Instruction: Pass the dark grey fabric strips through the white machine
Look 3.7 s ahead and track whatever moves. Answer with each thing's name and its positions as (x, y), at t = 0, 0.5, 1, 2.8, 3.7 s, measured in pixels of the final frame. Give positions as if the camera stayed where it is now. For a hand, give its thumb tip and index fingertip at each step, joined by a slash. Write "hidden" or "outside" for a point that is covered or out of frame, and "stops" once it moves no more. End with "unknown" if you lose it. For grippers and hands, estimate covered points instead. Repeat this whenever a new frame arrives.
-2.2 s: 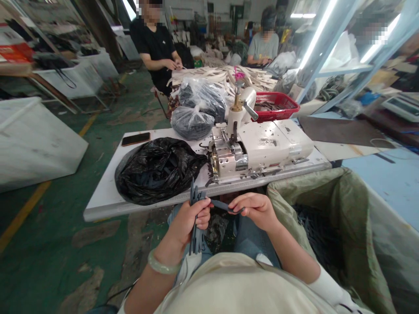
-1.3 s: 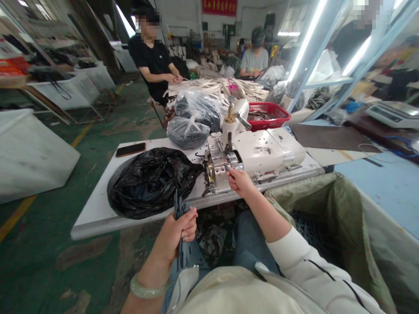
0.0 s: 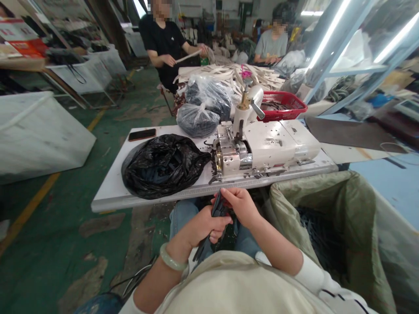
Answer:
bundle of dark grey fabric strips: (211, 223) (206, 223) (207, 221) (206, 217) (204, 224)
dark grey fabric strip: (218, 201) (223, 193) (232, 196) hidden hidden
left hand: (233, 219)/(228, 220) (224, 215)/(222, 217) (228, 208)/(224, 216) (222, 208)/(224, 208) (220, 197)/(221, 208)
right hand: (219, 190)/(214, 198) (235, 182)/(236, 187) (242, 184)/(239, 184) (306, 188)/(311, 188) (238, 180)/(235, 181)

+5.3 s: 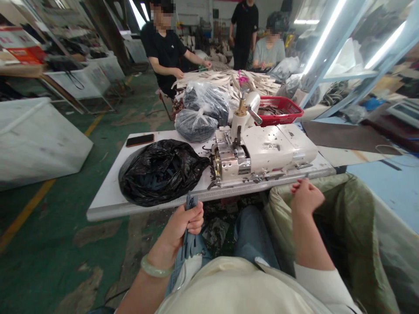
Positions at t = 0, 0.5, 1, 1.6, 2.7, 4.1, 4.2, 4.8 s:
bundle of dark grey fabric strips: (191, 225) (216, 232) (198, 239) (208, 232) (198, 231) (197, 228) (195, 228) (192, 224)
dark grey fabric strip: hidden hidden hidden hidden hidden (223, 215) (221, 210) (223, 188)
left hand: (204, 203)/(192, 218) (242, 226)/(232, 225) (216, 214)/(221, 223) (229, 213)/(220, 214) (216, 210)/(212, 214) (214, 209)/(206, 212) (213, 211)/(206, 212) (207, 203)/(201, 206)
right hand: (306, 179)/(297, 183) (232, 203)/(224, 206) (243, 185)/(239, 189) (231, 191)/(228, 197) (328, 212)/(330, 215) (229, 219)/(222, 220) (231, 216)/(222, 210) (226, 190)/(228, 204)

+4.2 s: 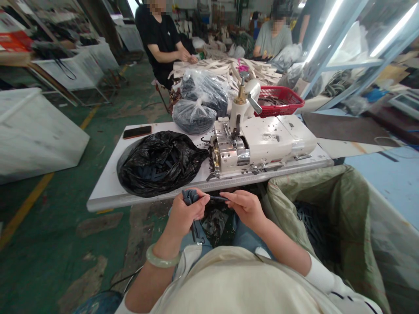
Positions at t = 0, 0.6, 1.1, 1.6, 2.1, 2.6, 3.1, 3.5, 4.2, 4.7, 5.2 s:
bundle of dark grey fabric strips: (194, 215) (191, 211) (183, 211) (194, 211) (196, 205) (201, 216) (210, 214) (199, 213) (197, 212) (211, 220) (195, 213)
dark grey fabric strip: (219, 198) (222, 177) (236, 148) hidden hidden hidden hidden hidden hidden hidden hidden
dark grey fabric strip: hidden hidden hidden hidden hidden (224, 201) (226, 190) (232, 155) (311, 182) hidden hidden
left hand: (211, 198)/(205, 200) (206, 191)/(199, 194) (195, 191)/(190, 194) (203, 185)/(200, 193) (198, 183)/(199, 189) (210, 188)/(210, 199) (229, 202)/(225, 204) (215, 197)/(213, 203) (213, 195)/(213, 202) (234, 213)/(225, 218) (208, 192)/(206, 197)
right hand: (229, 204)/(220, 198) (225, 179)/(226, 193) (237, 149)/(238, 153) (302, 188)/(312, 189) (207, 227)/(199, 218) (243, 186)/(239, 192) (224, 192)/(219, 193) (231, 153)/(231, 161) (309, 181)/(302, 187) (218, 201)/(225, 208) (236, 193)/(239, 205)

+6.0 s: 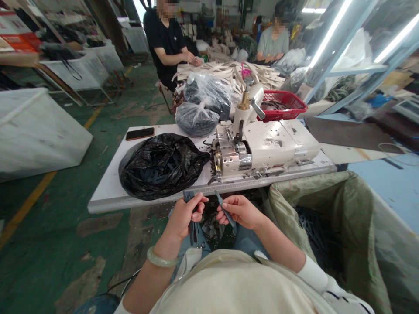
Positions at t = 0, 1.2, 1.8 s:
bundle of dark grey fabric strips: (192, 216) (202, 210) (203, 213)
left hand: (205, 195)/(207, 202) (210, 188)/(212, 193) (187, 196)/(214, 202)
right hand: (223, 205)/(219, 210) (272, 202)/(270, 200) (215, 219)/(217, 216)

